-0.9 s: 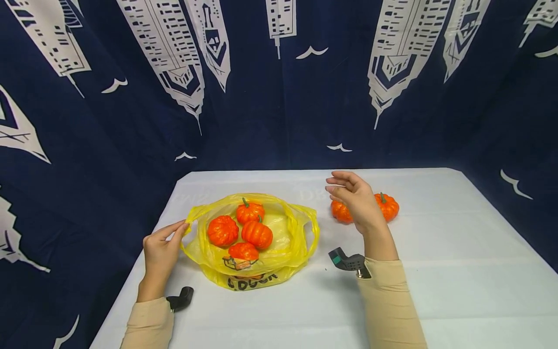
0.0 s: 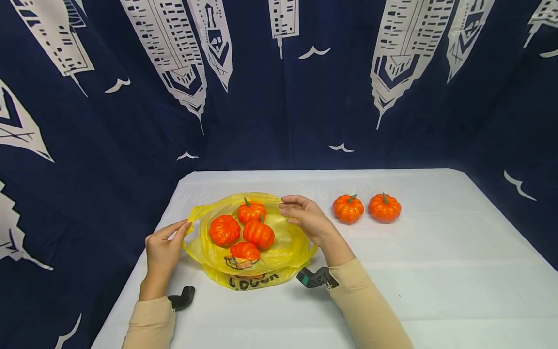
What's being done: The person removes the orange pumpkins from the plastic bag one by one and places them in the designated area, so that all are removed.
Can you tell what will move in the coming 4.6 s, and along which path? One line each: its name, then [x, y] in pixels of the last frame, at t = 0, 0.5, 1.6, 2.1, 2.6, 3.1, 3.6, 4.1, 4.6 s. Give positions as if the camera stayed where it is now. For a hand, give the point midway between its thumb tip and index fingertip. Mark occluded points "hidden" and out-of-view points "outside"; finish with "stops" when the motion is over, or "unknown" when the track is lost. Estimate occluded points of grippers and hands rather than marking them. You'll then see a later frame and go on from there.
small orange pumpkin: [259, 235] [259, 235] [257, 233] [257, 233] [262, 226] [263, 221] [271, 211] [282, 203] [287, 201]
right hand: [287, 205] [275, 220] [268, 234] [268, 234] [274, 226] [275, 220] [284, 212] [294, 204] [300, 201]

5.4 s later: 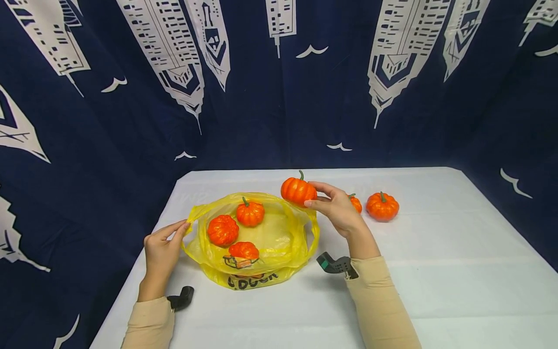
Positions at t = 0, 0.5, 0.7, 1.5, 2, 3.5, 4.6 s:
small orange pumpkin: [298, 192] [306, 191] [308, 191] [322, 187] [334, 185] [369, 178] [394, 181]
right hand: [312, 193] [319, 192] [321, 191] [335, 189] [345, 186] [382, 176] [406, 181]

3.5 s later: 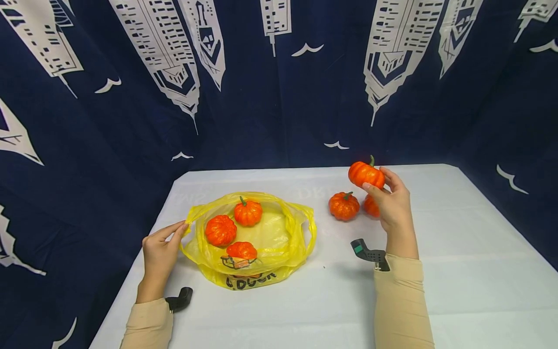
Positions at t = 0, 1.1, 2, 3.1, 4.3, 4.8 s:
small orange pumpkin: [366, 176] [391, 178] [412, 189] [424, 203] [422, 206] [420, 207]
right hand: [378, 174] [403, 179] [421, 191] [431, 204] [430, 208] [429, 210]

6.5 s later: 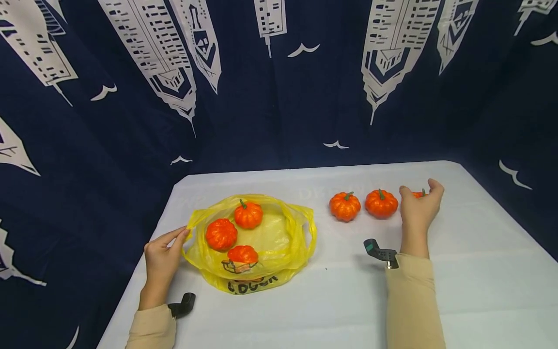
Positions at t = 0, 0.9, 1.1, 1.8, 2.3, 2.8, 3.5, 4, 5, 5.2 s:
right hand: [425, 182] [335, 184] [320, 190] [282, 208] [255, 227] [244, 242] [243, 250] [243, 253] [247, 253] [248, 251]

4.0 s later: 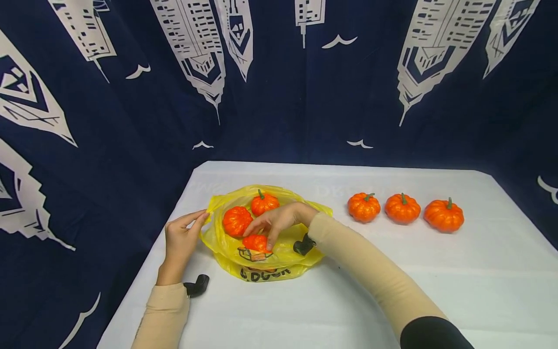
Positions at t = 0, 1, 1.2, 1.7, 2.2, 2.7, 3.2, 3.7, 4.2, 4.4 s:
small orange pumpkin: [257, 246] [259, 246] [260, 246] [261, 243] [263, 239] [267, 233] [273, 223] [278, 219] [289, 217] [294, 216]
right hand: [261, 244] [264, 244] [265, 242] [267, 238] [271, 232] [274, 223] [280, 214] [286, 210] [298, 208] [303, 208]

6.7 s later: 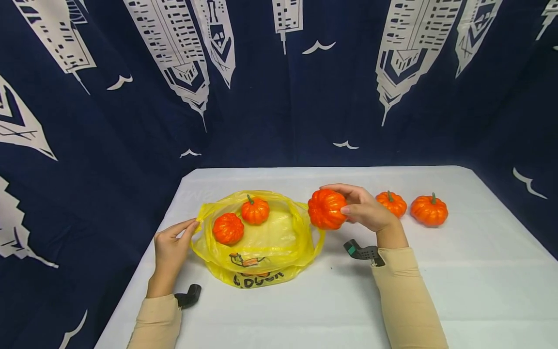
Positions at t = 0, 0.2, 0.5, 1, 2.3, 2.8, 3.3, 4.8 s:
small orange pumpkin: [328, 209] [330, 210] [334, 209] [340, 208] [340, 210] [339, 210] [339, 218] [350, 225]
right hand: [335, 201] [337, 201] [342, 202] [347, 201] [345, 203] [343, 204] [342, 213] [353, 221]

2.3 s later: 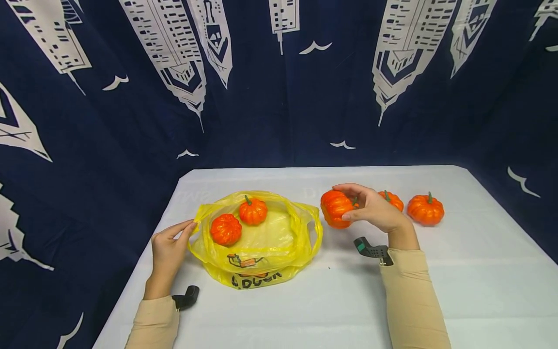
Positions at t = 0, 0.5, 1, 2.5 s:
small orange pumpkin: [337, 209] [337, 209] [336, 217] [348, 225]
right hand: [343, 203] [341, 204] [339, 213] [350, 221]

